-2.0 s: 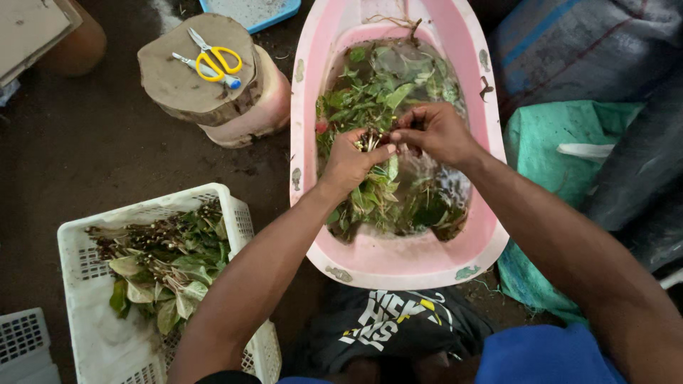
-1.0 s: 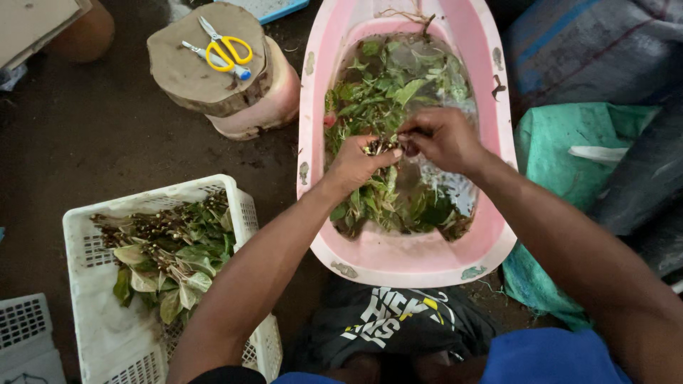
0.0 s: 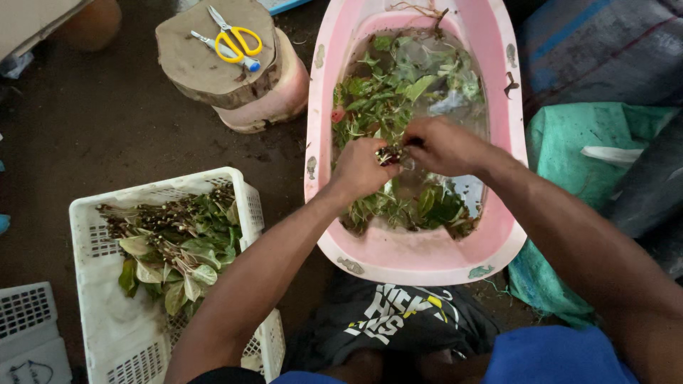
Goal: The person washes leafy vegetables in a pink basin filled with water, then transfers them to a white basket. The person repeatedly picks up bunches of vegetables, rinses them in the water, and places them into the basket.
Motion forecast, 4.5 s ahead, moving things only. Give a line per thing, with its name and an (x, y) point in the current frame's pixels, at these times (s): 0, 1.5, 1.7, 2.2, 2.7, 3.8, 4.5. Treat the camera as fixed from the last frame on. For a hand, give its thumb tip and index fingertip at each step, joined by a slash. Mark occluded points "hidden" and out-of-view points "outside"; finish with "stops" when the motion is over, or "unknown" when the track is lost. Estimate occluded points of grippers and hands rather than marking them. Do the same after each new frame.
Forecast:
bunch of leafy green stems: (384, 183) (382, 181) (381, 181) (383, 185) (378, 188) (330, 149) (345, 156)
left hand: (398, 170)/(394, 158) (392, 163)/(385, 150) (386, 162)/(377, 150) (389, 172)/(382, 156) (388, 173)/(382, 167) (336, 111)/(327, 110) (352, 122)/(344, 115)
right hand: (411, 152)/(411, 151) (397, 145)/(391, 139) (391, 152)/(389, 143) (398, 147)/(393, 147) (386, 131)/(387, 137) (407, 169)/(381, 138) (449, 154)/(445, 139)

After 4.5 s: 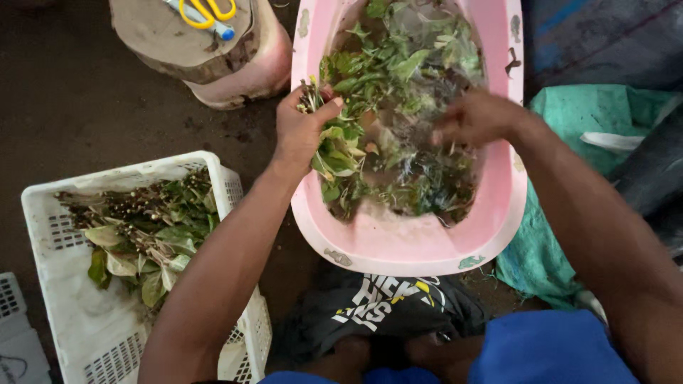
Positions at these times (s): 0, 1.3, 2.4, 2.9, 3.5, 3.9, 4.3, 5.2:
bunch of leafy green stems: (333, 139) (366, 152) (374, 151) (354, 159) (372, 157) (359, 149) (345, 153) (356, 171)
left hand: (340, 101)/(332, 93) (374, 112)/(375, 110) (392, 119)/(393, 111) (359, 119)/(362, 119) (398, 139)/(391, 116) (362, 106)/(363, 109) (347, 107)/(342, 102) (370, 145)/(371, 137)
right hand: (442, 136)/(438, 119) (399, 156)/(402, 151) (413, 127)/(411, 122) (457, 99)/(451, 92) (423, 124)/(418, 122) (404, 140)/(401, 127) (427, 135)/(429, 114) (371, 155)/(365, 153)

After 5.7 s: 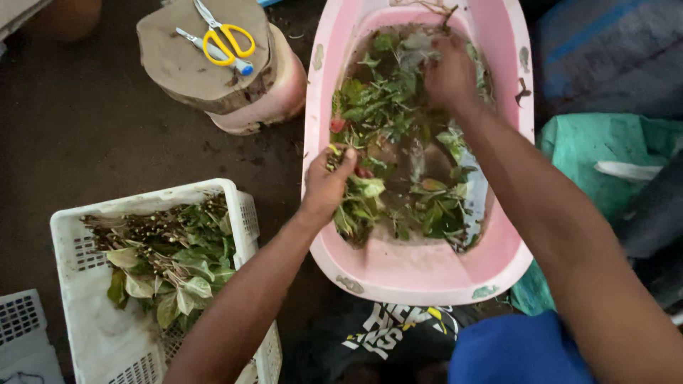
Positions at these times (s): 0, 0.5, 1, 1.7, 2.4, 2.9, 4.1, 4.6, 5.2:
bunch of leafy green stems: (353, 190) (356, 180) (382, 179) (376, 192) (334, 166) (350, 176) (374, 190) (367, 189) (374, 186)
left hand: (353, 154)/(356, 157) (366, 148)/(365, 144) (403, 159)/(401, 130) (400, 177)/(399, 155) (314, 120)/(328, 129) (361, 140)/(357, 133) (393, 167)/(390, 158) (385, 162)/(382, 156) (390, 159)/(386, 152)
right hand: (424, 57)/(429, 39) (412, 101)/(416, 102) (406, 149)/(406, 147) (404, 157)/(404, 158) (424, 135)/(422, 120) (417, 146)/(409, 143) (407, 163)/(400, 160) (417, 138)/(419, 139) (399, 150)/(398, 153)

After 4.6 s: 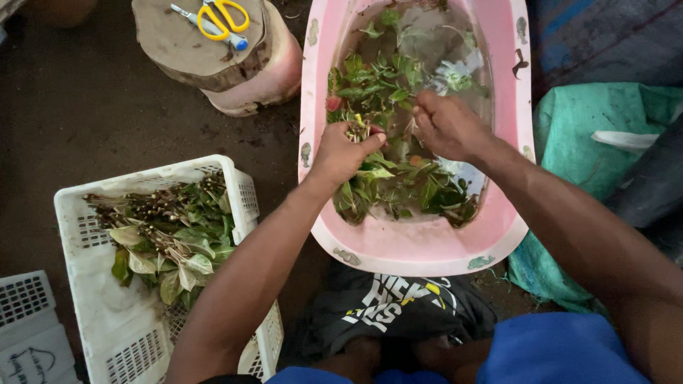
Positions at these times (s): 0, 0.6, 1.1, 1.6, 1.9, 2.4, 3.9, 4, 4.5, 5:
left hand: (382, 137)/(378, 132) (386, 134)/(383, 128) (386, 136)/(382, 129) (374, 125)/(372, 123) (366, 119)/(366, 120) (397, 146)/(392, 134) (385, 140)/(383, 129) (389, 142)/(387, 133) (390, 141)/(389, 137) (392, 149)/(390, 139)
right hand: (413, 113)/(415, 114) (396, 125)/(395, 129) (395, 120)/(396, 127) (411, 154)/(405, 146) (428, 155)/(424, 155) (413, 125)/(408, 120) (440, 139)/(430, 133) (430, 141)/(421, 132) (393, 150)/(398, 130) (401, 145)/(397, 135)

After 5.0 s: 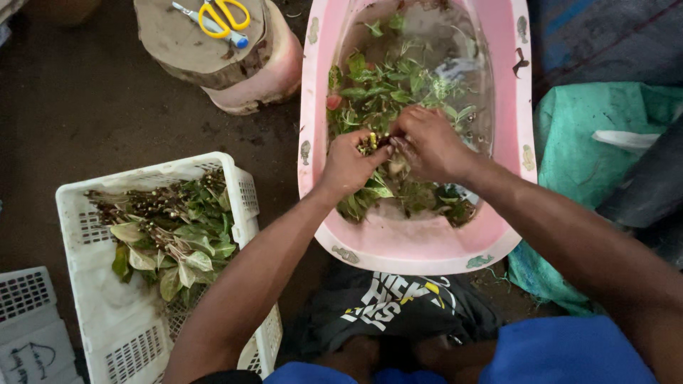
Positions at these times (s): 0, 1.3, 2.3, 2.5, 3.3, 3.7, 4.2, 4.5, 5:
bunch of leafy green stems: (372, 173) (356, 151) (302, 181) (318, 167) (337, 155) (342, 158) (334, 146) (345, 149) (325, 143)
left hand: (391, 148)/(390, 138) (374, 126)/(371, 112) (312, 152)/(322, 143) (324, 136)/(328, 130) (349, 122)/(348, 112) (352, 133)/(353, 121) (335, 111)/(334, 105) (357, 126)/(357, 103) (338, 112)/(334, 109)
right hand: (400, 144)/(397, 133) (371, 108)/(370, 108) (345, 161)/(331, 103) (377, 196)/(353, 157) (473, 113)/(473, 83) (441, 115)/(441, 108) (417, 136)/(417, 129) (399, 119)/(395, 115) (367, 130)/(373, 124)

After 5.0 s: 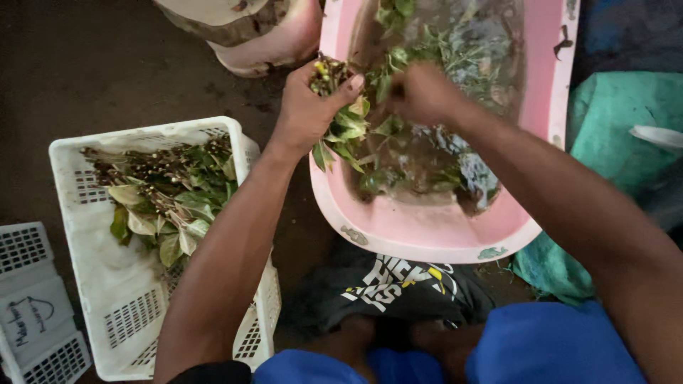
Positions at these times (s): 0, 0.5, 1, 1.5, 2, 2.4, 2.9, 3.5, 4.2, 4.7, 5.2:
bunch of leafy green stems: (341, 115) (358, 133) (385, 132) (386, 136) (385, 139) (386, 142) (387, 135) (386, 137) (357, 120) (246, 81) (319, 120)
left hand: (358, 82)/(354, 78) (379, 109)/(376, 96) (412, 113)/(406, 94) (409, 117)/(408, 103) (408, 122)/(402, 102) (402, 121)/(396, 103) (401, 105)/(398, 100) (406, 110)/(412, 103) (361, 86)/(369, 92) (189, 18)/(216, 15) (320, 72)/(320, 78)
right hand: (385, 104)/(391, 99) (418, 109)/(409, 106) (415, 105)/(416, 101) (417, 96)/(417, 111) (408, 105)/(410, 97) (408, 95)/(415, 94) (417, 98)/(413, 88) (417, 77)/(418, 83) (408, 72)/(411, 81) (379, 41)/(376, 34) (430, 159)/(418, 142)

